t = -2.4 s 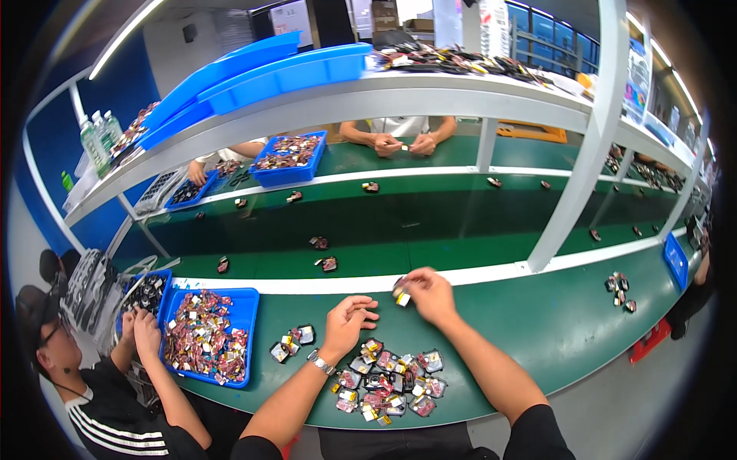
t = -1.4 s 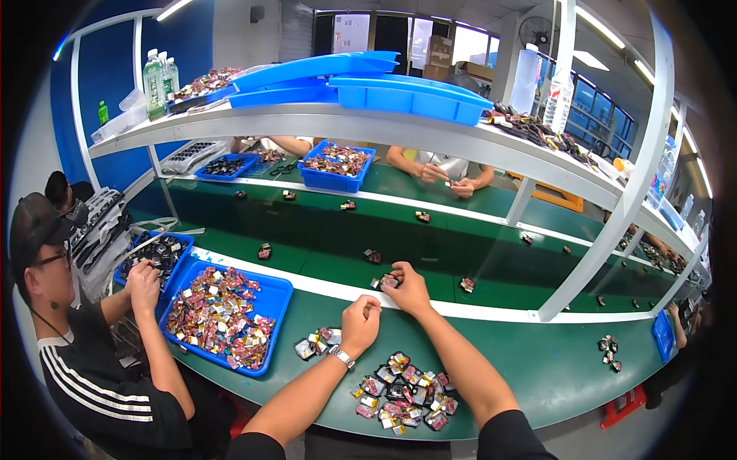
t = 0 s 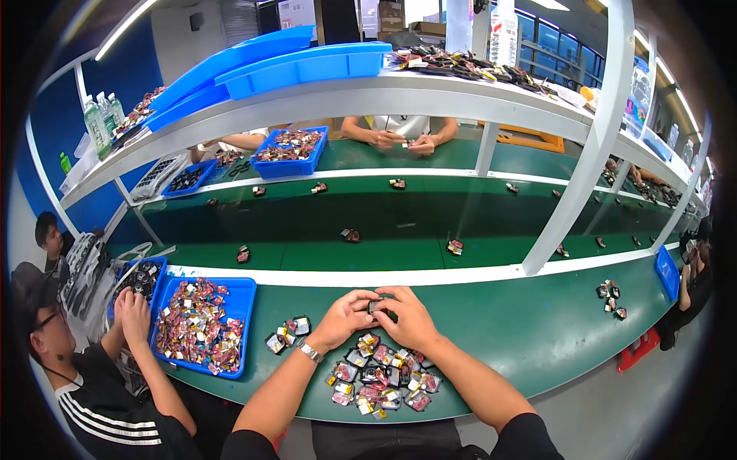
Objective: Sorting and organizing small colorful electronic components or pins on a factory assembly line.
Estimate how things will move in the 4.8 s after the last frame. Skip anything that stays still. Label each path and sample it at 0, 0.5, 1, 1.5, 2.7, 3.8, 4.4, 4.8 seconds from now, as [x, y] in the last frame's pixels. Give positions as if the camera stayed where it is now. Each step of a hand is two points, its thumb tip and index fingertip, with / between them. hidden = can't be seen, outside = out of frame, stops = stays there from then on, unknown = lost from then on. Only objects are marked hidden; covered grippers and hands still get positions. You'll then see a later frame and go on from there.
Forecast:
small black module with red circuit board: [375, 307] [378, 308] [377, 308] [377, 307] [375, 308] [379, 306] [445, 248] [455, 246]
small black module with red circuit board: [350, 235] [350, 235] [350, 235] [350, 235] [350, 235] [350, 235] [350, 235] [401, 234]
right hand: [379, 315]/[378, 311] [378, 318]/[378, 313] [376, 317]/[374, 310] [376, 318]/[373, 308] [377, 311]/[377, 303] [374, 309]/[375, 298] [449, 242]/[451, 239] [422, 244]/[428, 224]

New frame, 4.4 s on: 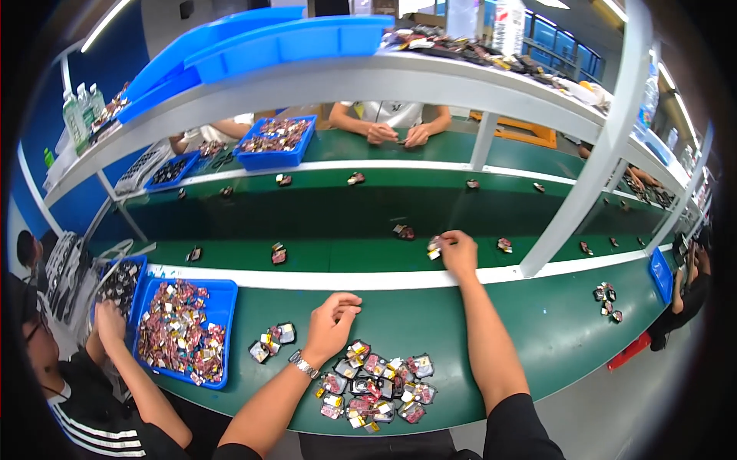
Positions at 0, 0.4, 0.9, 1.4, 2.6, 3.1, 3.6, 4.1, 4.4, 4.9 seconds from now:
small black module with red circuit board: [436, 246] [468, 246] [550, 245] stops
small black module with red circuit board: [404, 231] [391, 234] [326, 324] [369, 329] [371, 321] [373, 321] stops
left hand: [351, 310]/[355, 300] [354, 307]/[358, 301] [342, 294]/[353, 298] [344, 311]/[355, 306] [357, 319]/[363, 304] [352, 314]/[360, 303] [351, 313]/[358, 303] stops
right hand: [440, 239]/[442, 236] [411, 241]/[417, 219] [373, 321]/[372, 284] [364, 326]/[352, 297] [367, 325]/[366, 320] [363, 324]/[364, 318] [362, 322]/[361, 314] [364, 324]/[359, 313] [360, 323]/[353, 312] [364, 318]/[362, 310]

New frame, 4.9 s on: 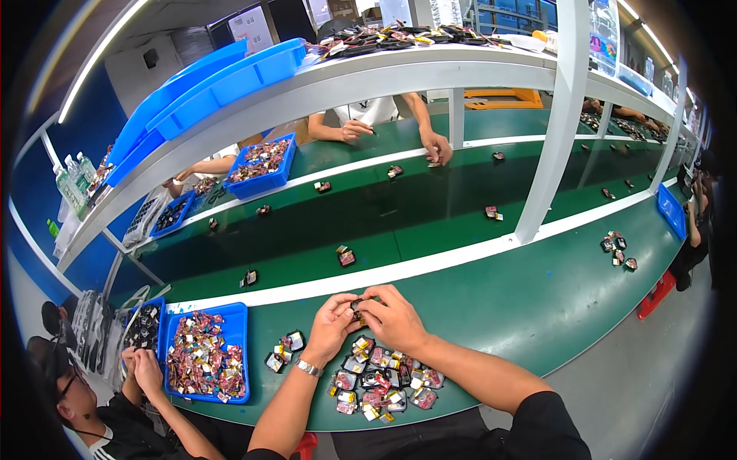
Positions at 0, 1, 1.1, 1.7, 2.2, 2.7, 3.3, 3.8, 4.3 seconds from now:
small black module with red circuit board: [358, 308] [353, 316] [351, 316] [354, 315] [356, 311] [357, 309] [362, 310] [365, 311] [408, 236]
right hand: [366, 314]/[363, 307] [370, 314]/[365, 308] [370, 315]/[365, 307] [366, 312]/[366, 300] [369, 310]/[368, 301] [365, 316]/[363, 307] [367, 313]/[366, 307] [372, 298]/[369, 294] [404, 241]/[422, 228]

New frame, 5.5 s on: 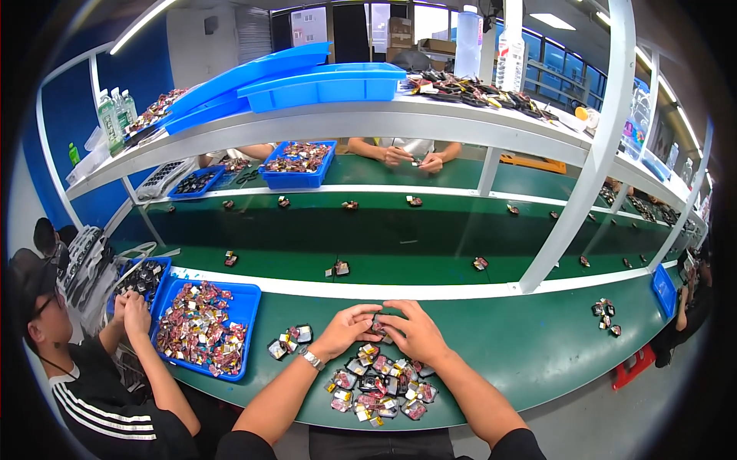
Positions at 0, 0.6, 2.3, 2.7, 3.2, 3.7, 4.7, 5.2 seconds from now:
small black module with red circuit board: [378, 324] [376, 326] [375, 326] [372, 322] [374, 321] [376, 323] [454, 270] [472, 270]
small black module with red circuit board: [340, 269] [340, 269] [340, 269] [340, 269] [340, 269] [340, 269] [340, 269] [397, 283]
left hand: [371, 321]/[380, 308] [372, 324]/[380, 310] [373, 321]/[381, 311] [373, 321]/[381, 309] [373, 319]/[382, 308] [375, 319]/[382, 310] [357, 305]/[362, 301] [356, 300]/[360, 300]
right hand: [389, 331]/[384, 317] [382, 328]/[381, 322] [381, 330]/[376, 320] [383, 328]/[379, 318] [384, 324]/[384, 316] [382, 322]/[384, 315] [458, 265]/[463, 263] [411, 277]/[425, 262]

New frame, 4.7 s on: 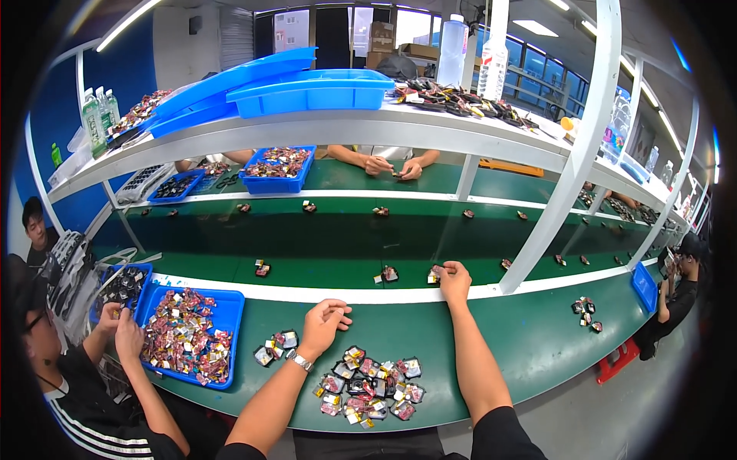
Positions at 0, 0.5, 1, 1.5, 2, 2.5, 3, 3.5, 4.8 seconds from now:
small black module with red circuit board: [436, 274] [455, 274] stops
small black module with red circuit board: [388, 275] [394, 276] [396, 291] [356, 330] [361, 325] [363, 324] [365, 329] [365, 323] [360, 321]
left hand: [342, 310]/[346, 306] [340, 305]/[344, 306] [336, 305]/[342, 302] [349, 316]/[358, 317] [352, 325]/[358, 312] [357, 335]/[362, 316] [359, 329]/[366, 319] [357, 323]/[362, 314] [356, 321]/[358, 313]
right hand: [439, 269]/[444, 267] [394, 282]/[407, 267] [397, 295]/[409, 279] [371, 340]/[366, 314] [367, 337]/[365, 328] [365, 333]/[365, 329] [368, 338]/[367, 333] [367, 331]/[365, 325] [364, 331]/[359, 321]

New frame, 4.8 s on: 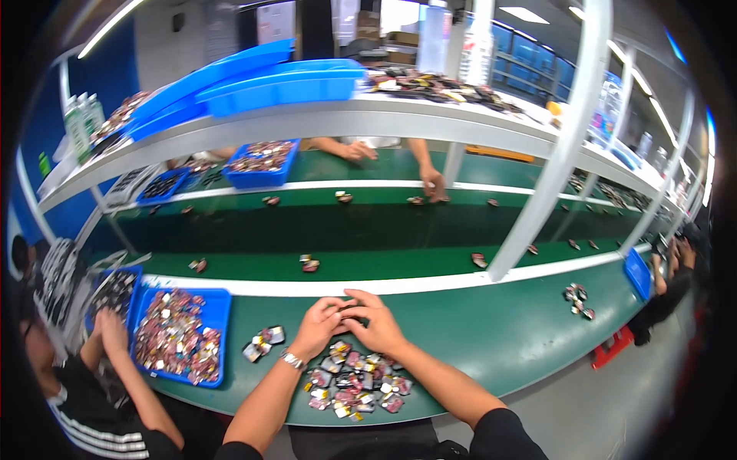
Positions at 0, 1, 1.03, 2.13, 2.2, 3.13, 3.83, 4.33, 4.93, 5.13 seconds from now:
small black module with red circuit board: [343, 314] [336, 313] [335, 313] [344, 316] [345, 316] [399, 259] [412, 264] stops
small black module with red circuit board: [309, 263] [309, 263] [309, 263] [309, 263] [309, 263] [309, 263] [336, 323] [348, 314] stops
left hand: [341, 314]/[343, 305] [340, 313]/[344, 304] [340, 313]/[344, 304] [343, 312]/[345, 306] [344, 313]/[345, 307] [337, 310]/[339, 299] [330, 302]/[343, 308] [342, 315]/[349, 300] [345, 321]/[351, 304] [345, 322]/[351, 306]
right hand: [349, 323]/[344, 313] [352, 319]/[351, 310] [352, 319]/[351, 310] [354, 313]/[353, 304] [353, 314]/[353, 305] [405, 251]/[411, 247] [359, 324]/[354, 298] [353, 316]/[354, 302] [357, 321]/[355, 315] [356, 321]/[355, 317]

